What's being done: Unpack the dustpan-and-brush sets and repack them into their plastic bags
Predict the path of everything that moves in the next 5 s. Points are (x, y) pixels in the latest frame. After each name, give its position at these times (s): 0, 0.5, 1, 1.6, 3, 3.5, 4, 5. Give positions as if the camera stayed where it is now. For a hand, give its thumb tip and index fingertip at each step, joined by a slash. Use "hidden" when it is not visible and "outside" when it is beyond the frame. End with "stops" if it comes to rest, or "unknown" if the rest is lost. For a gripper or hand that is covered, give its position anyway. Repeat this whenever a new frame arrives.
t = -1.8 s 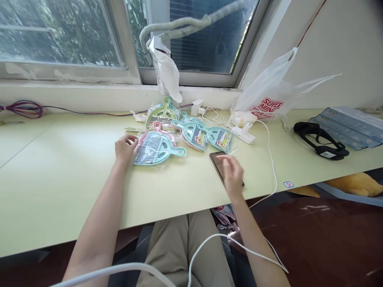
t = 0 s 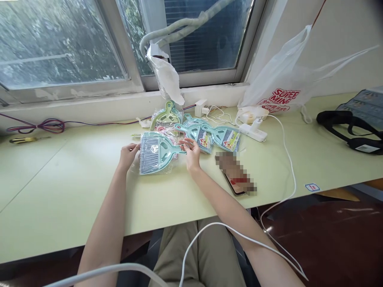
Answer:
teal hand brush: (159, 153) (158, 154) (158, 156) (158, 155) (149, 156) stops
teal dustpan: (160, 155) (159, 155) (159, 158) (159, 156) (149, 157) stops
clear plastic bag: (157, 157) (158, 159) (160, 161) (163, 159) (171, 162) stops
left hand: (140, 145)/(141, 150) (145, 148)/(147, 142) (147, 151)/(148, 142) (145, 150)/(146, 141) (136, 149)/(136, 143) unknown
right hand: (184, 144)/(185, 140) (182, 142)/(181, 139) (175, 145)/(174, 146) (177, 143)/(177, 145) (196, 142)/(197, 126) (254, 181)/(225, 167) (263, 175)/(251, 171) (248, 169)/(240, 166)

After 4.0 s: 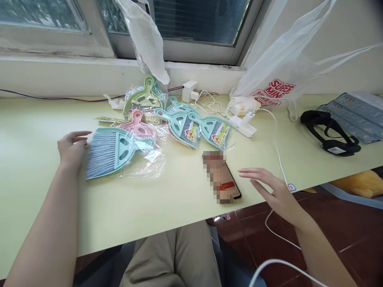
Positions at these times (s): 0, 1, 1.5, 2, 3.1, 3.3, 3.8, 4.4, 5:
teal hand brush: (117, 150) (117, 150) (117, 150) (117, 150) (115, 154) (115, 156) (120, 173) (122, 170) (145, 135)
teal dustpan: (118, 151) (118, 151) (118, 151) (118, 151) (117, 156) (116, 158) (122, 175) (124, 172) (147, 136)
clear plastic bag: (145, 159) (145, 159) (145, 159) (145, 159) (145, 159) (145, 159) (154, 164) (176, 129) (185, 128)
smartphone: (222, 177) (222, 177) (222, 177) (222, 177) (263, 167) (263, 160) (276, 174) stops
left hand: (86, 143)/(89, 132) (91, 143)/(90, 133) (91, 143)/(89, 133) (91, 142)/(89, 133) (92, 135)/(101, 128) (94, 135)/(104, 131) (110, 152)/(116, 148) (105, 164)/(119, 152) (125, 135)/(133, 130)
right hand: (252, 182)/(240, 176) (235, 170)/(226, 166) (234, 172)/(226, 170) (238, 168)/(231, 162) (259, 179)/(277, 164) (261, 173)/(277, 157) (161, 160)/(162, 152) (186, 125)/(184, 122) (194, 127)/(203, 122)

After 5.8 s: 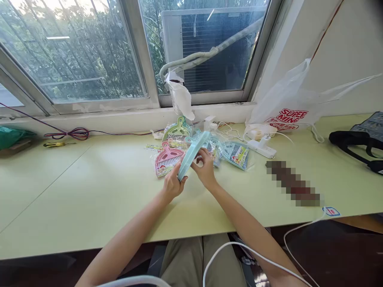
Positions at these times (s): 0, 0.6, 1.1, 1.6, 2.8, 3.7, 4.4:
teal hand brush: (196, 151) (212, 174) (207, 172) (207, 171) (186, 171) (179, 161) (185, 165)
teal dustpan: (190, 156) (157, 144) (169, 158) (169, 162) (174, 158) (183, 159) (187, 165)
clear plastic bag: (216, 147) (216, 147) (216, 147) (216, 147) (216, 147) (212, 153) (238, 165)
left hand: (186, 179)/(180, 163) (144, 148)/(147, 147) (156, 156)/(158, 156) (153, 155)/(152, 154) (169, 153)/(169, 146) (172, 154)/(169, 149) (179, 159)/(179, 155)
right hand: (191, 158)/(193, 154) (201, 158)/(202, 165) (203, 163)/(204, 162) (204, 157)/(207, 155) (189, 162)/(193, 163) (210, 153)/(209, 154) (200, 154)/(198, 146)

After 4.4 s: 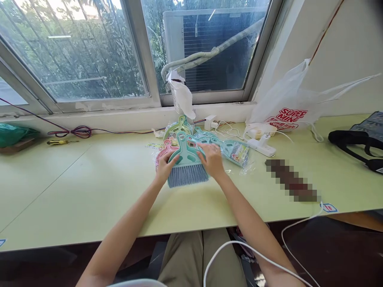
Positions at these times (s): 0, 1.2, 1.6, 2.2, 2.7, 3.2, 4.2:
teal hand brush: (186, 163) (192, 167) (182, 174) (181, 178) stops
teal dustpan: (187, 163) (193, 169) (182, 176) (181, 180) stops
yellow label card: (155, 146) (155, 146) (155, 146) (151, 149) (141, 156) (136, 140) (179, 166)
left hand: (180, 156)/(180, 153) (180, 156)/(184, 155) (151, 150)/(153, 146) (146, 152)/(149, 154) (146, 159)/(144, 155) (147, 148)/(142, 148) (168, 166)/(166, 164)
right hand: (200, 151)/(198, 145) (193, 155)/(195, 152) (189, 161)/(187, 156) (186, 164)/(182, 162) (189, 163)/(184, 161) (189, 161)/(184, 159) (190, 166)/(188, 162)

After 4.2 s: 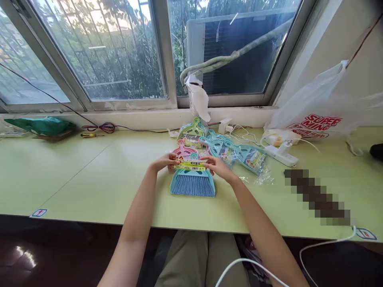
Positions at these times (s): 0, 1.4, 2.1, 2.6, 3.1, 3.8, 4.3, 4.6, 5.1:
teal hand brush: (193, 176) (192, 174) (195, 161) (193, 151) (195, 155) (195, 158) (194, 159) (194, 158) (193, 156)
teal dustpan: (193, 179) (193, 177) (193, 163) (191, 153) (194, 158) (194, 161) (193, 162) (193, 161) (193, 159)
yellow label card: (191, 165) (193, 186) (196, 166) (196, 156) (197, 164) (190, 169) (190, 169) (191, 171) (191, 166)
left hand: (181, 164)/(179, 163) (177, 182)/(180, 173) (184, 165)/(182, 160) (184, 161)/(186, 158) (187, 164)/(190, 155) (185, 156)/(186, 156) (182, 155)/(183, 156) (182, 155)/(184, 153) (182, 158)/(184, 153)
right hand: (202, 166)/(200, 162) (207, 187)/(209, 180) (200, 177)/(205, 151) (203, 166)/(205, 149) (205, 157)/(204, 150) (198, 175)/(205, 151) (199, 176)/(203, 152) (201, 178)/(203, 152) (201, 169)/(207, 148)

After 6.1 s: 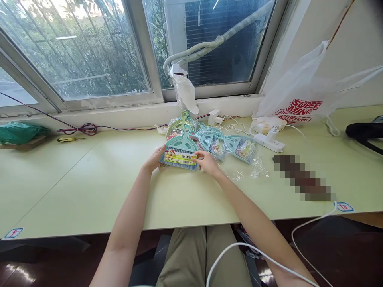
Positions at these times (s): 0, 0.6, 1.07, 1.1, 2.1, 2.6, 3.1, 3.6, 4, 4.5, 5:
left hand: (168, 145)/(173, 148) (174, 154)/(175, 149) stops
right hand: (189, 158)/(192, 158) (191, 160)/(192, 158) (192, 161)/(195, 162) (192, 161)/(196, 162) (190, 164)/(196, 144) (191, 162)/(198, 143) (189, 162)/(192, 151) (188, 164)/(191, 151) (188, 164)/(191, 145) stops

